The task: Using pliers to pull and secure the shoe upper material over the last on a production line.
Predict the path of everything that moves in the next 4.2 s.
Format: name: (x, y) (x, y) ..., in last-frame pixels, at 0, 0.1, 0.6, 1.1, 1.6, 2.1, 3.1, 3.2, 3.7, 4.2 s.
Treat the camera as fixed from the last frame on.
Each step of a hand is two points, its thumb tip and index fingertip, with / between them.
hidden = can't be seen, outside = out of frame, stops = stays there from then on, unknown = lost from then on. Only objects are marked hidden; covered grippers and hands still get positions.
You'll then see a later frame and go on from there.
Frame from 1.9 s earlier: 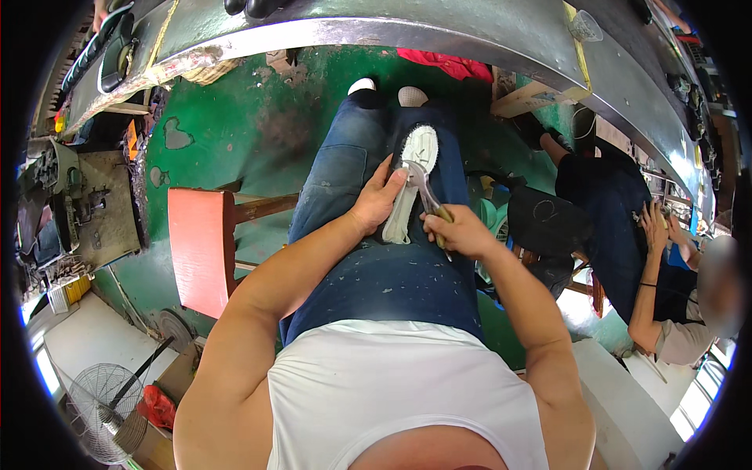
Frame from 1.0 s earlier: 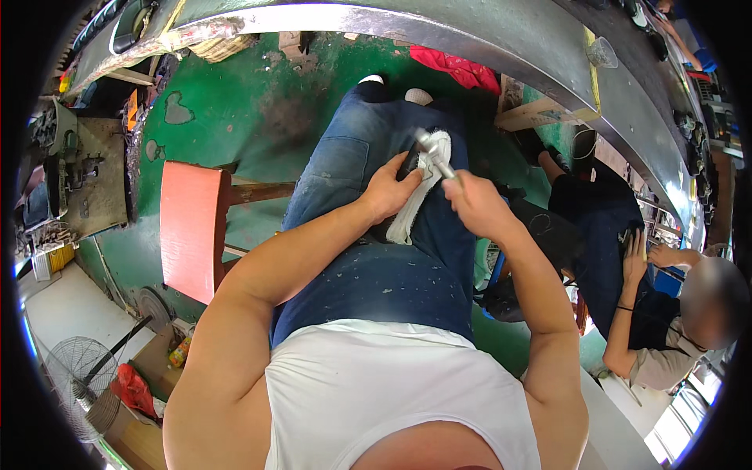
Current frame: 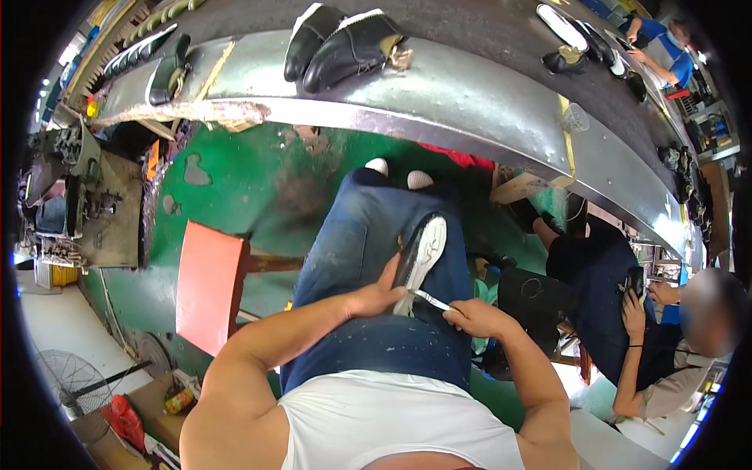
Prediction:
metal lasting pliers: (432, 301) (439, 298) (454, 277) (451, 274) (455, 271) (449, 268) (461, 267) (459, 270) (431, 256) (424, 245)
black shoe with white insole: (421, 262) (420, 260) (404, 239) (476, 2) (460, 11) (460, 11) hidden hidden hidden hidden
black shoe with white insole: (353, 53) (353, 53) (353, 53) (353, 53) (353, 53) (351, 45) (391, 255) (400, 251) (398, 258) (398, 257)
left hand: (406, 287)/(398, 247) (406, 290)/(398, 251) (393, 255)/(397, 228) (466, 7)/outside (376, 40)/(355, 9) (338, 73)/(326, 45) (431, 225)/(424, 207) (425, 218)/(421, 192) (404, 230)/(407, 204) (402, 219)/(408, 201)
right hand: (448, 313)/(454, 320) (451, 310)/(455, 319) (451, 290)/(447, 300) (459, 284)/(446, 295) (464, 280)/(447, 290) (455, 276)/(441, 286) (453, 294)/(451, 286) (450, 299)/(449, 288) (432, 282)/(422, 280) (431, 267)/(434, 256)

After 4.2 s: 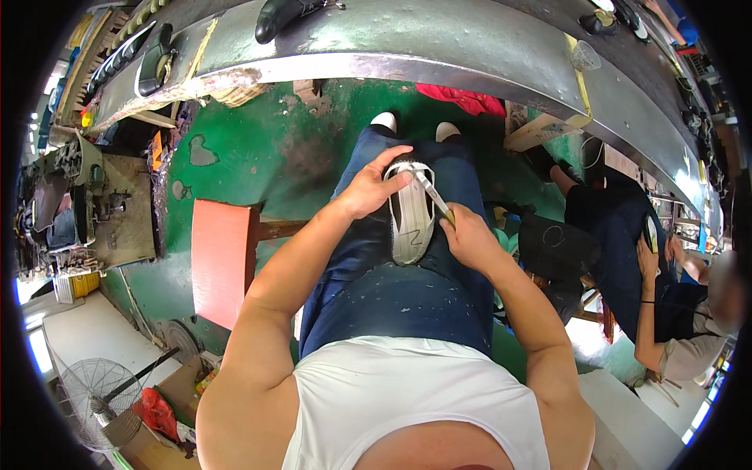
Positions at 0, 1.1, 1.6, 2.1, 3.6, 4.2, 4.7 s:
metal lasting pliers: (435, 196) (529, 297) (455, 343) hidden (454, 230) (432, 236) (424, 247)
black shoe with white insole: (410, 213) (345, 175) (342, 189) (339, 185) (421, 216) (429, 219) (423, 214)
left hand: (408, 171)/(413, 152) (358, 132)/(361, 109) (366, 157)/(368, 133) (364, 155)/(365, 131) (414, 225)/(431, 206) (407, 243)/(409, 207) (391, 199)/(401, 200)
right hand: (444, 219)/(446, 207) (518, 318)/(540, 305) (437, 362)/(440, 360) (389, 389)/(392, 389) (458, 256)/(466, 248) (463, 248)/(464, 231) (436, 265)/(441, 252)

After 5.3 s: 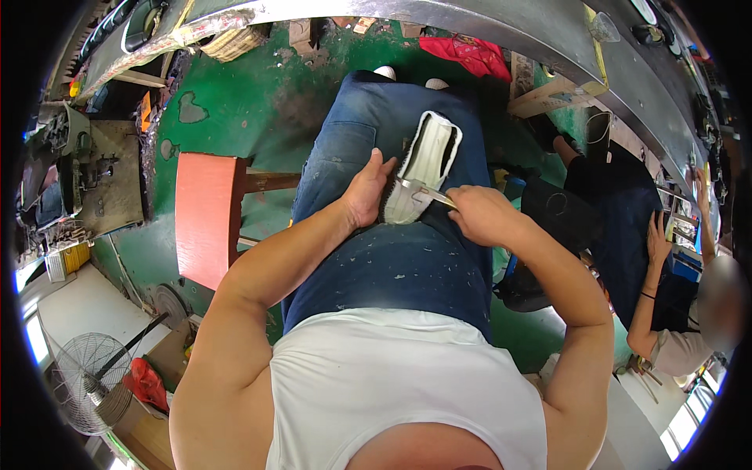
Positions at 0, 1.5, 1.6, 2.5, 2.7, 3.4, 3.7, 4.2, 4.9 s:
metal lasting pliers: (431, 194) (461, 175) (462, 175) (445, 175) (439, 177) (479, 192) (447, 192) (444, 172) (442, 166)
left hand: (376, 147)/(403, 162) (418, 180)/(426, 149) (417, 180)/(427, 150) (411, 190)/(395, 158) (411, 202)/(399, 156) (432, 144)/(429, 129) (403, 163)/(403, 161) (405, 156)/(418, 151) (414, 157)/(404, 132)
right hand: (454, 215)/(458, 204) (476, 190)/(480, 180) (478, 191)/(482, 182) (449, 194)/(459, 199) (446, 202)/(457, 208) (478, 223)/(478, 214) (462, 222)/(462, 194) (458, 200)/(469, 196) (454, 188)/(460, 183)

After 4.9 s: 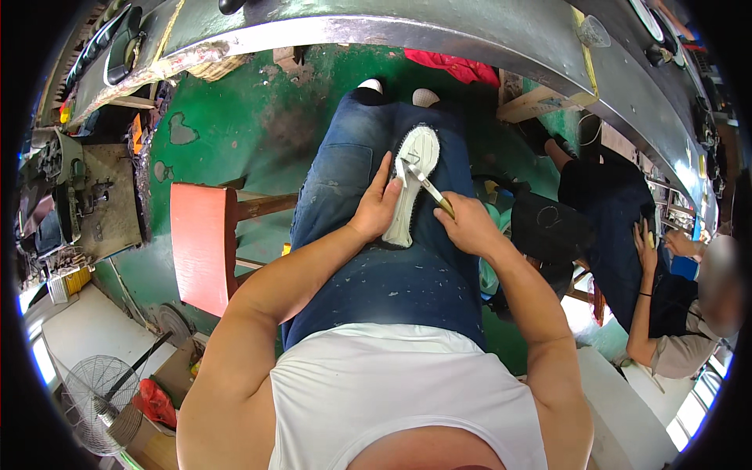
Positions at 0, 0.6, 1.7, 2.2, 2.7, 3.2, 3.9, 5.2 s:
metal lasting pliers: (429, 188) (428, 187) (429, 202) (430, 210) (494, 150) outside outside outside
black shoe with white insole: (410, 186) (410, 183) (412, 190) (417, 185) (392, 167) outside outside outside
left hand: (400, 181)/(389, 154) (401, 185)/(388, 151) (405, 232)/(386, 173) (411, 226)/(392, 166) (386, 131)/(396, 132) unknown
right hand: (441, 211)/(448, 205) (431, 206)/(436, 213) (436, 213)/(444, 209) (442, 220)/(451, 220) (497, 178)/(492, 180) outside outside (489, 1)/outside

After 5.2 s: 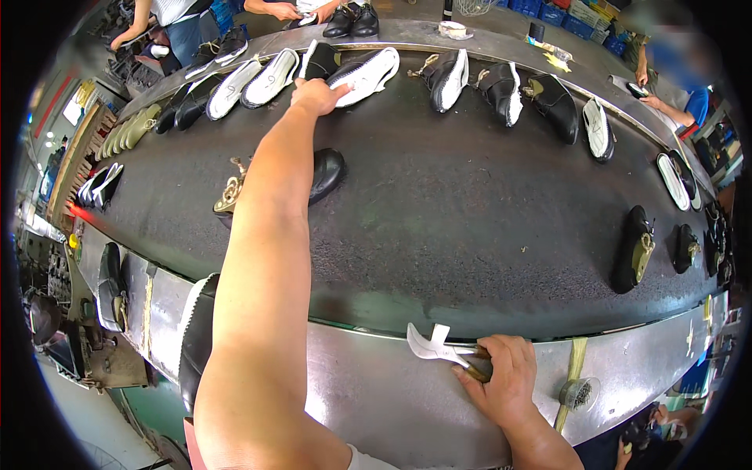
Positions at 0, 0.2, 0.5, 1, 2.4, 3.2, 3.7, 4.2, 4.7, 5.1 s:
metal lasting pliers: (449, 352) (451, 342) (504, 312) (462, 447) outside outside outside outside outside outside
black shoe with white insole: (200, 338) (200, 338) (200, 338) (206, 338) outside outside outside outside outside outside
black shoe with loose white lining: (364, 76) (385, 87) (392, 214) (360, 406) stops
black shoe with olive last: (317, 62) (331, 76) (318, 153) (277, 349) stops
left hand: (360, 88)/(326, 86) (370, 91)/(331, 92) (338, 237)/(294, 213) (223, 352)/(192, 325) outside/(364, 468) (309, 468)/(325, 454) outside outside/(338, 469) outside outside
right hand: (464, 372)/(484, 344) (462, 365)/(483, 339) (486, 340)/(515, 315) (444, 459)/(466, 445) outside outside outside outside outside outside

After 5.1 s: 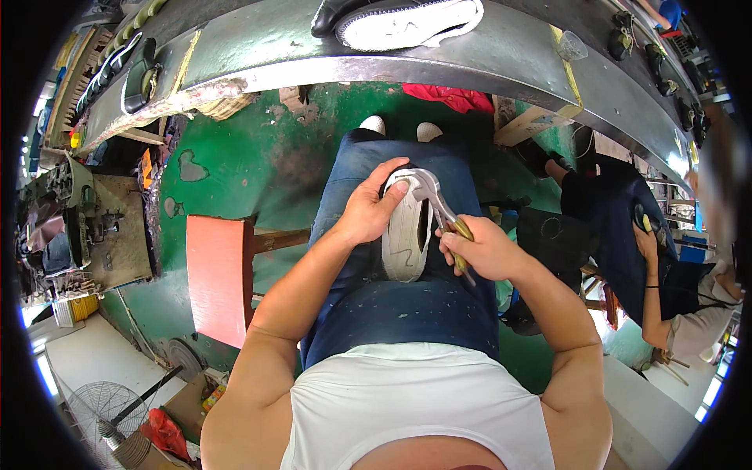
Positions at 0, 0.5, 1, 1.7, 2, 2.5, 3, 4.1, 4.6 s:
metal lasting pliers: (442, 211) (431, 213) (438, 189) (466, 198) (452, 226) (419, 236) (440, 198) (438, 208) (490, 221)
black shoe with white insole: (407, 223) (404, 223) (412, 223) (422, 216) (431, 213) (410, 215) (420, 206) (426, 211) (413, 181)
left hand: (405, 185)/(407, 163) (403, 185)/(405, 164) (412, 188)/(413, 169) (409, 238)/(414, 197) (415, 248)/(407, 201) (380, 202)/(396, 202) (404, 205)/(401, 185) (415, 242)/(396, 203) (418, 172)/(407, 138)
right hand: (444, 239)/(442, 241) (448, 239)/(452, 230) (444, 215)/(452, 219) (461, 231)/(471, 217) (472, 245)/(466, 220) (429, 261)/(437, 252) (459, 217)/(461, 204) (443, 233)/(451, 234) (482, 240)/(480, 238)

